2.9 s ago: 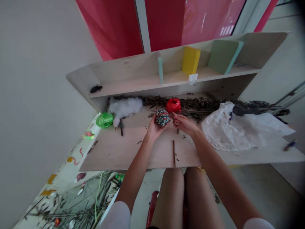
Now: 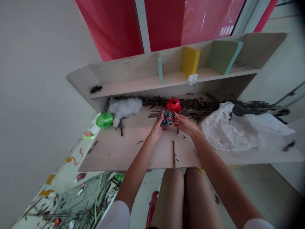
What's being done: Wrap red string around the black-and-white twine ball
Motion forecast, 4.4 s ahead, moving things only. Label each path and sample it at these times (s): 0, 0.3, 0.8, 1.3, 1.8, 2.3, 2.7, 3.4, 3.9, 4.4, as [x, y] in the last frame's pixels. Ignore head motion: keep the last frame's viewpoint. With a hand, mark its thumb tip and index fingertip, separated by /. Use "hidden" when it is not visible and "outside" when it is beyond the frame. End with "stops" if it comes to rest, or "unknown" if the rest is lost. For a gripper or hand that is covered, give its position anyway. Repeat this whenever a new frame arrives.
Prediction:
left hand: [162, 114]/[164, 112] [159, 114]/[163, 112] [159, 114]/[167, 116] [160, 114]/[163, 118] [165, 115]/[164, 114] [158, 114]/[160, 112] [155, 114]/[166, 116] [154, 114]/[165, 117] [156, 115]/[168, 117] [158, 113]/[165, 116]

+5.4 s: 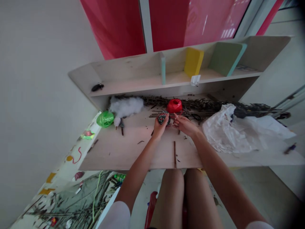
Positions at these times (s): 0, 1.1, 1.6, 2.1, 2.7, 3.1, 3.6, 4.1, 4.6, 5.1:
black-and-white twine ball: [163, 119] [165, 118] [169, 119] [167, 118] [160, 117] [157, 116] [163, 118] stops
left hand: [166, 115]/[163, 114] [158, 114]/[167, 115] [161, 113]/[163, 117] [170, 117]/[168, 115] [151, 115]/[158, 113] [148, 114]/[162, 115] [155, 115]/[160, 112] [154, 115]/[158, 112] [156, 114]/[159, 111] [152, 113]/[164, 115]
right hand: [176, 117]/[176, 119] [176, 116]/[176, 117] [177, 116]/[179, 119] [176, 117]/[178, 120] [181, 112]/[182, 115] [187, 108]/[186, 113] [178, 111]/[176, 115] [174, 116]/[175, 122] [182, 112]/[182, 119] [179, 114]/[179, 117]

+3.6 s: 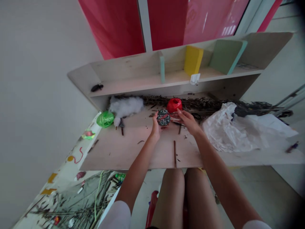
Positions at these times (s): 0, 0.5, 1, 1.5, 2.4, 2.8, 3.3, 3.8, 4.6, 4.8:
left hand: [155, 114]/[160, 112] [154, 115]/[158, 111] [155, 114]/[159, 111] [152, 113]/[164, 114] [154, 113]/[163, 116] [154, 114]/[164, 116] [160, 113]/[164, 112] [163, 114]/[164, 113] [166, 116]/[168, 113] [169, 117]/[169, 116]
right hand: [178, 110]/[176, 114] [174, 116]/[174, 122] [181, 112]/[181, 118] [179, 114]/[179, 116] [179, 114]/[179, 117] [179, 114]/[179, 117] [180, 113]/[180, 117] [180, 113]/[181, 117] [181, 112]/[182, 116] [184, 110]/[185, 115]

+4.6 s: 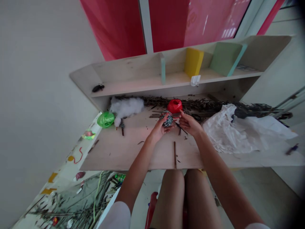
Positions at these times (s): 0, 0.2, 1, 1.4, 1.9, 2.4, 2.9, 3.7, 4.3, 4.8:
left hand: [167, 117]/[168, 114] [169, 117]/[169, 117] [165, 115]/[164, 115] [161, 114]/[162, 112] [163, 114]/[170, 115] [163, 115]/[165, 113] [168, 118]/[169, 115] [160, 115]/[165, 114] [157, 115]/[168, 117] [162, 114]/[163, 112]
right hand: [182, 113]/[182, 117] [184, 111]/[185, 116] [182, 113]/[183, 117] [180, 114]/[180, 117] [177, 116]/[177, 118] stops

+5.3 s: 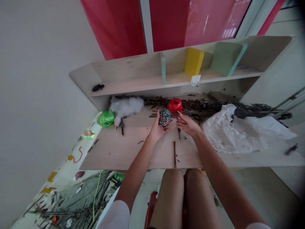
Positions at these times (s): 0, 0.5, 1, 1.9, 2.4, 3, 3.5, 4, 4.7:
left hand: [158, 113]/[169, 115] [157, 113]/[168, 113] [164, 117]/[165, 113] [160, 113]/[171, 117] [164, 115]/[170, 117] [160, 113]/[170, 116] [158, 114]/[167, 115] [156, 114]/[167, 116] [159, 115]/[168, 116]
right hand: [179, 114]/[180, 119] [179, 115]/[178, 117] [178, 115]/[178, 118] [177, 117]/[178, 120] [176, 118]/[176, 119] [176, 118]/[177, 120] [176, 118]/[177, 119] [177, 116]/[175, 115] [177, 116]/[174, 115]

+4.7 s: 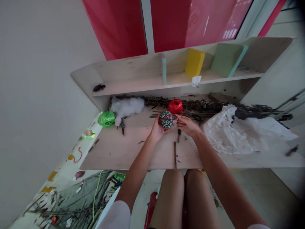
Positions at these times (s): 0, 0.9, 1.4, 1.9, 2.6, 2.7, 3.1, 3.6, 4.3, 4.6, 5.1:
left hand: [159, 116]/[169, 116] [165, 116]/[167, 114] [170, 119]/[168, 115] [162, 115]/[170, 115] [161, 114]/[168, 114] [159, 113]/[168, 114] [159, 113]/[166, 114] [158, 114]/[168, 115] [156, 114]/[169, 117] [157, 114]/[170, 117] [159, 115]/[169, 115]

